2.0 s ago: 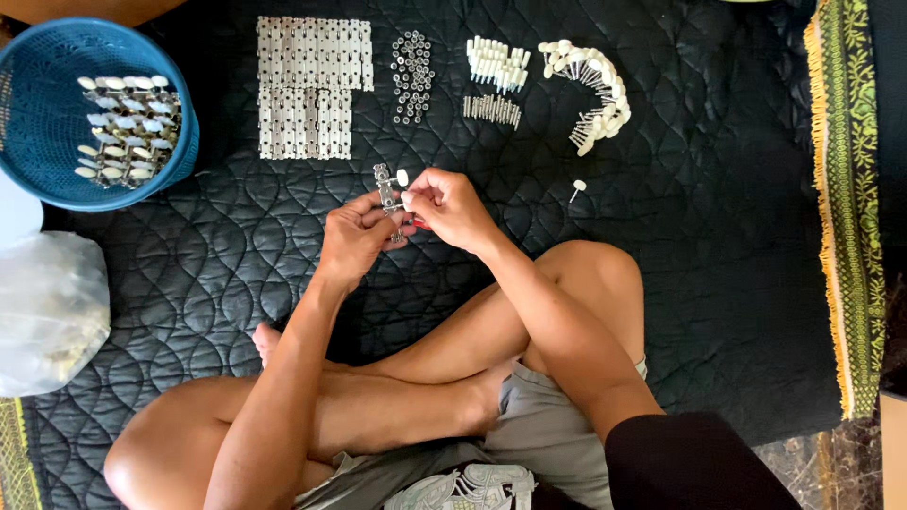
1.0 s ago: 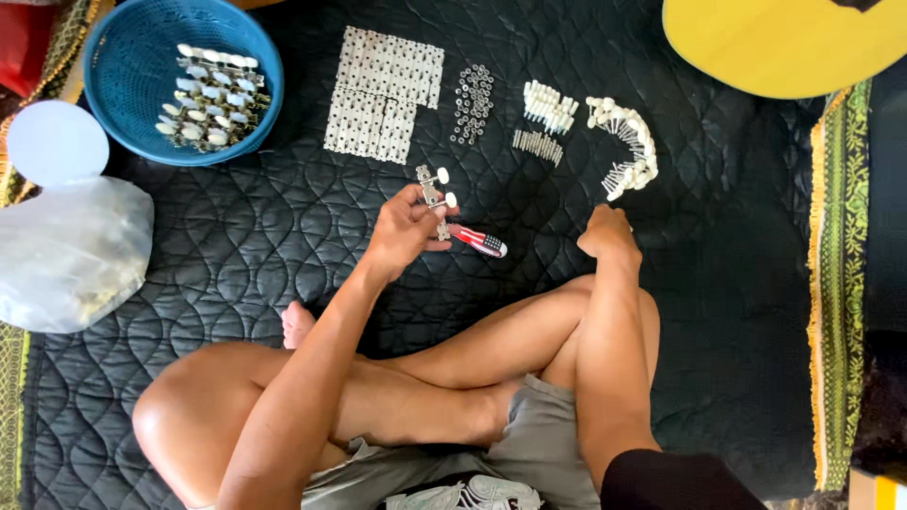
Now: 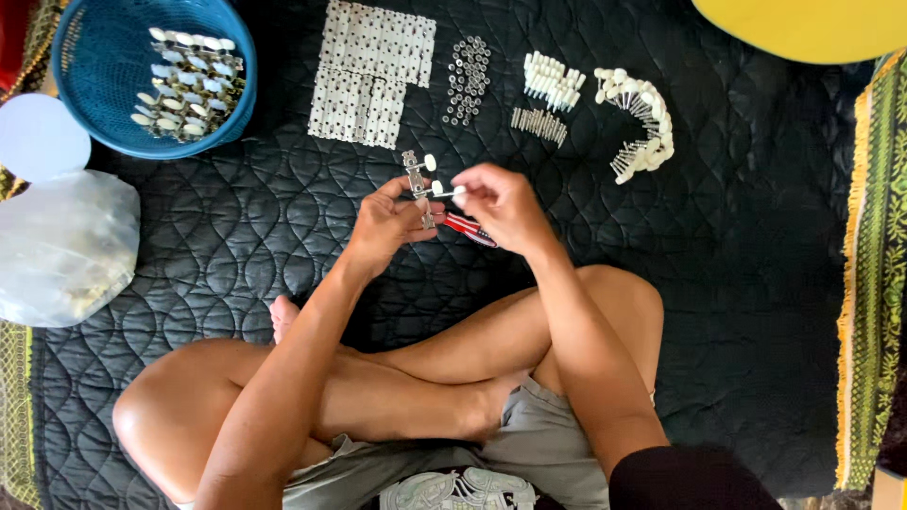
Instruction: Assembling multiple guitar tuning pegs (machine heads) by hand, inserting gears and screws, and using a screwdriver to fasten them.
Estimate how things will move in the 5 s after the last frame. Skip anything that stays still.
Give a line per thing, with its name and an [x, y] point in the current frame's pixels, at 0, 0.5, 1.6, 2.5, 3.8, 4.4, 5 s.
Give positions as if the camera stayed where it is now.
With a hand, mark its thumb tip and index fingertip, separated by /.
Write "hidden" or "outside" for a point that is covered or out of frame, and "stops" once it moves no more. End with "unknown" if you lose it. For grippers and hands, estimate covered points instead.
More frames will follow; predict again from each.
tuning key with white button: [452, 193] [440, 210] stops
right hand: [461, 198]/[454, 179] [446, 215]/[436, 202] [443, 213]/[434, 203] [443, 217]/[436, 203] [434, 213]/[432, 200] [438, 204]/[434, 206] [437, 203]/[434, 207]

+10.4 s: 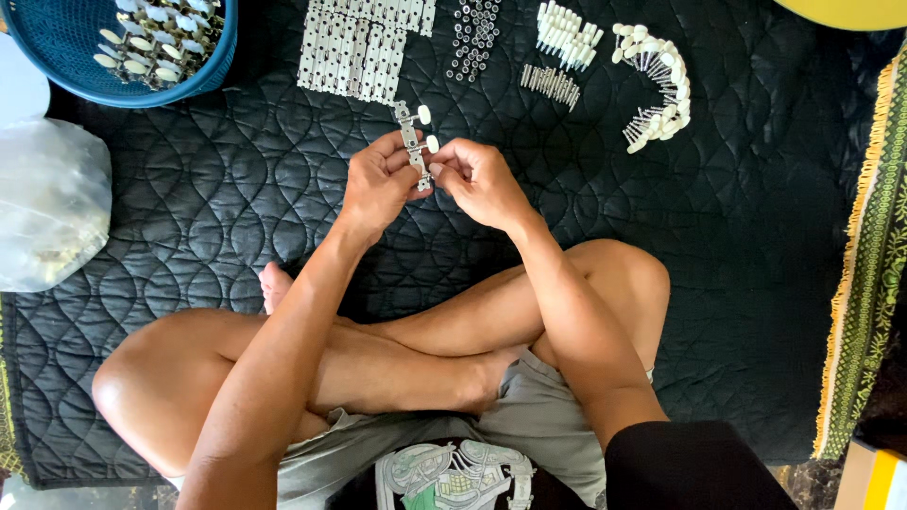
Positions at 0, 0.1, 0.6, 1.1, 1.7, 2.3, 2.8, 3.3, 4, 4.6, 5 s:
metal tuner plate with white-button pegs: [414, 146] [409, 143] [410, 145] [403, 144] [408, 147] [408, 143] [399, 135] [400, 139] [366, 141] [406, 239] [416, 247]
tuning key with white button: [434, 170] [430, 170] [430, 173] [425, 170] [429, 174] [429, 173] [424, 160] [426, 162] [393, 162] [434, 254] [448, 259]
small metal tuner post: hidden hidden hidden hidden hidden hidden hidden [571, 105] [561, 113] [551, 183] [505, 219]
left hand: [417, 167]/[421, 133] [415, 167]/[417, 133] [414, 169]/[416, 135] [411, 165]/[412, 132] [412, 165]/[415, 133] [410, 160]/[417, 132] [405, 153]/[405, 122] [408, 154]/[406, 124] [376, 157]/[370, 121] [414, 256]/[404, 212] [427, 265]/[415, 217]
right hand: [432, 171]/[427, 166] [439, 170]/[430, 156] [434, 163]/[433, 182] [434, 172]/[431, 153] [435, 166]/[432, 174] [442, 152]/[438, 173] [611, 108]/[613, 101] [565, 115]/[576, 101] [559, 112]/[571, 114] [556, 183]/[550, 169] [497, 219]/[509, 213]

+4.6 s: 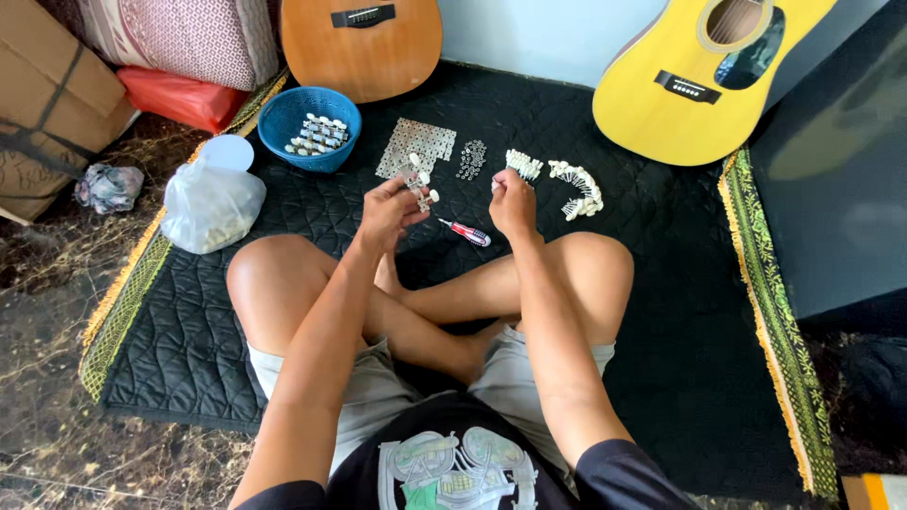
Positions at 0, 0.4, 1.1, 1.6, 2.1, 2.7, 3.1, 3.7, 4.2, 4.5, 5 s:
metal tuner plate with white-button pegs: [417, 186] [421, 185] [424, 180] [421, 177] [434, 192] [401, 192] [394, 183] [398, 182] [399, 186] stops
tuning key with white button: [431, 197] [437, 195] [443, 193] [441, 190] [452, 202] [418, 198] [411, 189] [414, 191] [415, 195] hidden hidden
small metal tuner post: [496, 186] [469, 189] hidden hidden hidden hidden hidden hidden hidden hidden hidden
left hand: [420, 191]/[416, 174] [426, 191]/[421, 171] [430, 185]/[428, 168] [425, 183]/[424, 170] [442, 197]/[439, 189] [403, 193]/[403, 188] [397, 184]/[396, 180] [399, 184]/[400, 179] [400, 190]/[401, 181] stops
right hand: [498, 184]/[494, 178] [465, 190]/[470, 184] [438, 199]/[428, 192] [427, 198]/[422, 190] [446, 208]/[443, 202] [471, 176]/[467, 175] [451, 178]/[456, 178] [458, 179]/[459, 181] [428, 170]/[428, 165] [406, 191]/[403, 186] [402, 198]/[400, 193]

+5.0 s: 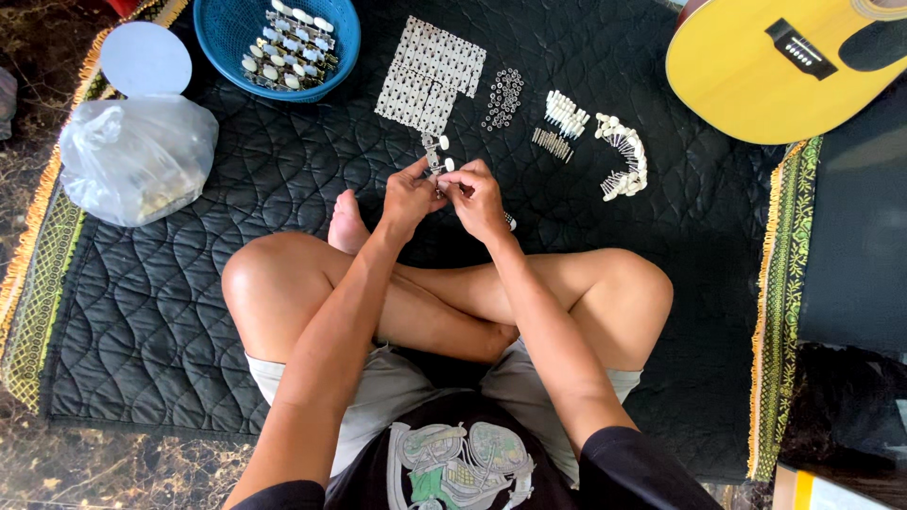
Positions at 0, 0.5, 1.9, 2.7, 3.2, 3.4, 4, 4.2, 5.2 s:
screwdriver with American flag handle: [510, 221] [510, 221] [469, 177] [455, 185] [456, 184] [455, 184] [442, 182] stops
left hand: [436, 173]/[436, 154] [436, 171]/[432, 155] [420, 166]/[417, 146] stops
right hand: [440, 183]/[438, 178] [441, 181]/[440, 176] [475, 189]/[471, 169] [465, 198]/[459, 180] [466, 198]/[460, 180] [465, 196]/[458, 180] [445, 189]/[444, 178] stops

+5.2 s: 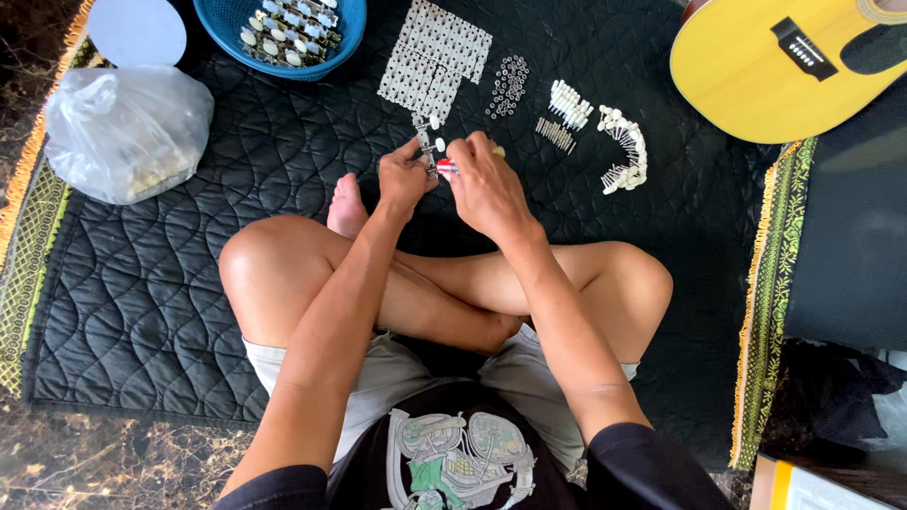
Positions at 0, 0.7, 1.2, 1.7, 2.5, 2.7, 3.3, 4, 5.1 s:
screwdriver with American flag handle: [448, 166] [445, 165] [442, 163] [444, 163] [440, 164] [439, 163] [441, 166] [434, 163] [428, 161]
right hand: [454, 175]/[451, 158] [451, 174]/[449, 156] [447, 167]/[453, 156] [445, 173]/[450, 153] [447, 177]/[450, 154] [446, 172]/[451, 155] [443, 180]/[450, 151] [437, 155]/[454, 151] [432, 164]/[449, 151]

